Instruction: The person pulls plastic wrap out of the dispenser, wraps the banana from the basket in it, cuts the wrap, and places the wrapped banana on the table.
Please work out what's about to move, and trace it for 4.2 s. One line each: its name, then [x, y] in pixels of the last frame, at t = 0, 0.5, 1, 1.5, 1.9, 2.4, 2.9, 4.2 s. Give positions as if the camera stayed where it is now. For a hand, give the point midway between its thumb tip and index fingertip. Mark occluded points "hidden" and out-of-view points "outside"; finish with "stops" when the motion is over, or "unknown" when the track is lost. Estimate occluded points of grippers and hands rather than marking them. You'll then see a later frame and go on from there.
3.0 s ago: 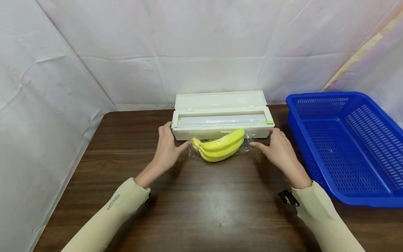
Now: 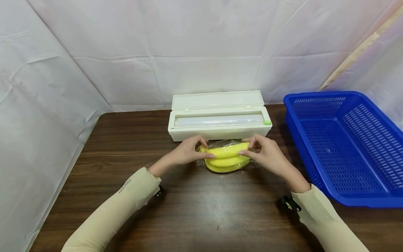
yellow banana bunch: [226, 157] [228, 162] [228, 167] [229, 169] [228, 170] [228, 170] [234, 169] [234, 165]
clear plastic wrap sheet: [227, 153] [229, 158] [229, 164] [231, 166] [229, 166] [228, 166] [240, 167] [237, 164]
left hand: [210, 153] [214, 157] [216, 161] [225, 158] [224, 157] [223, 151] [232, 166] [229, 162]
right hand: [245, 152] [238, 153] [233, 156] [236, 153] [230, 150] [232, 150] [263, 155] [232, 185]

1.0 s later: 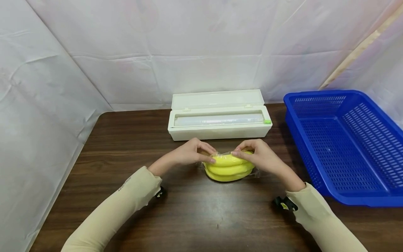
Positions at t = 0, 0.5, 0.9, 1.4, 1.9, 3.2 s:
clear plastic wrap sheet: [229, 163] [230, 165] [229, 165] [228, 165] [240, 166] [237, 163]
left hand: [216, 160] [224, 157] [224, 156] [222, 150] [232, 165] [228, 162]
right hand: [233, 155] [236, 152] [230, 150] [232, 150] [262, 154] [231, 184]

